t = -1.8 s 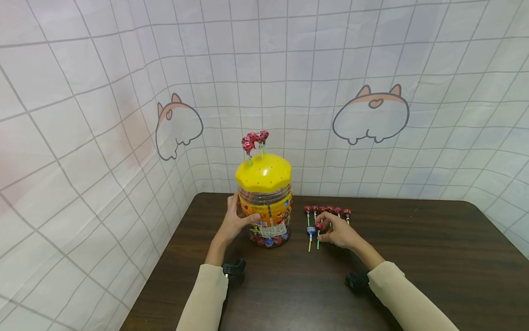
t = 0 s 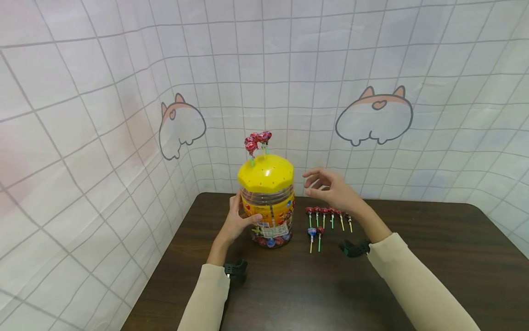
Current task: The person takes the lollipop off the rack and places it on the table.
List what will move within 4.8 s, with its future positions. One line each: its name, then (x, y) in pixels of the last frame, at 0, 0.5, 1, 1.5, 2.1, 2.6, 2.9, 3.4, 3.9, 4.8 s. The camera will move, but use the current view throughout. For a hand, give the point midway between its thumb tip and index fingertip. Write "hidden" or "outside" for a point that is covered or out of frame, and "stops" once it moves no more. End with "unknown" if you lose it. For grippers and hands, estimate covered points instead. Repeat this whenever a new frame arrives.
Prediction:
red lollipop with yellow stick: (264, 142) (264, 142) (263, 141) (271, 137) (297, 162) (314, 187) (323, 197) (331, 212) (332, 219) (329, 228)
right hand: (302, 184) (271, 146) (262, 141) (270, 138) (294, 162) (309, 186) (319, 197) (326, 209) (328, 217) (324, 226)

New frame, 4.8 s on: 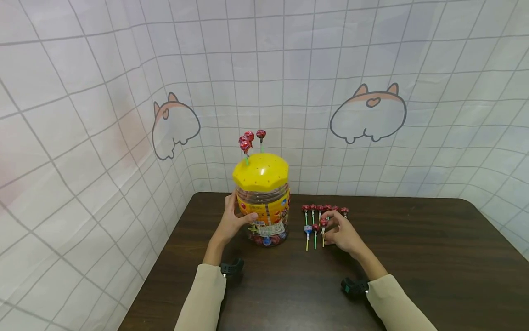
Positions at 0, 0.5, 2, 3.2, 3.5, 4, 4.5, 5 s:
red lollipop with yellow stick: (324, 226) (324, 228) (324, 231) (320, 241) stops
right hand: (319, 224) (319, 225) (320, 229) (305, 192) (272, 164) (248, 151) (248, 149) (251, 144)

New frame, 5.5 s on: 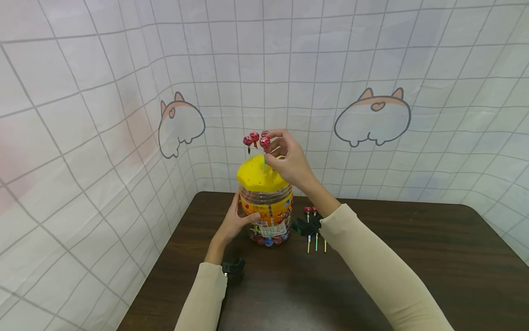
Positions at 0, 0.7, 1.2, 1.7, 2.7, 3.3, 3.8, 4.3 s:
bright red lollipop with green stick: (264, 147) (284, 151) (300, 161) (311, 176) (334, 204) (339, 217) (339, 225) (336, 231)
right hand: (266, 147) (283, 150) (297, 160) (308, 174) (329, 201) (333, 214) (334, 222) (330, 227)

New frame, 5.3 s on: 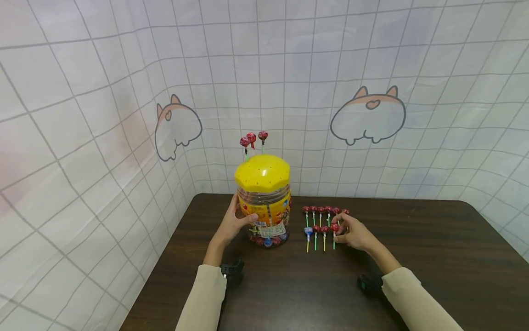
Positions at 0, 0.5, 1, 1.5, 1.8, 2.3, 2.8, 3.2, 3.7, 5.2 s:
dark red lollipop with green stick: (263, 139) (263, 139) (263, 139) (263, 139) (263, 139) (263, 140) (263, 135) (266, 134) (272, 141) (304, 164)
right hand: (329, 227) (329, 229) (330, 225) (305, 178) (279, 153) (264, 142) (262, 137) (262, 135) (269, 141) (300, 166)

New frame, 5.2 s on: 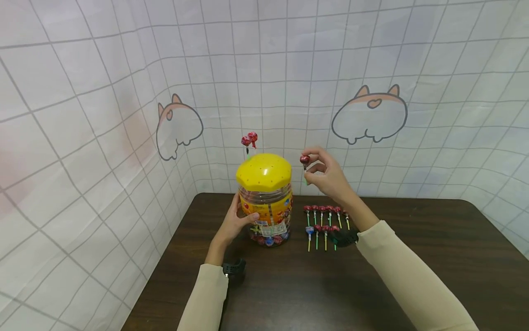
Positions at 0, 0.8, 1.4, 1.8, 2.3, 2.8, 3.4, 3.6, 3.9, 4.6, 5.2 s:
dark red lollipop with green stick: (305, 164) (330, 187) (342, 214) (344, 226) (343, 230) (343, 231) (343, 233) (343, 233) (347, 238) stops
right hand: (301, 165) (325, 187) (337, 213) (338, 225) (337, 227) (337, 230) (338, 231) (338, 228) (339, 214) (299, 161) (253, 145)

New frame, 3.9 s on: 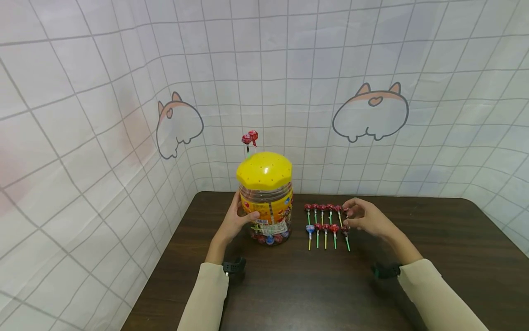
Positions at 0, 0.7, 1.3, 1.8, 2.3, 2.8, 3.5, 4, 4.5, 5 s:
red and black lollipop with green stick: (246, 143) (246, 143) (246, 143) (246, 143) (247, 143) (251, 135) (279, 155) (310, 179) (333, 196) (347, 208)
right hand: (339, 213) (300, 160) (253, 144) (247, 143) (247, 141) (250, 134) (277, 155) (307, 177) (329, 193) (342, 205)

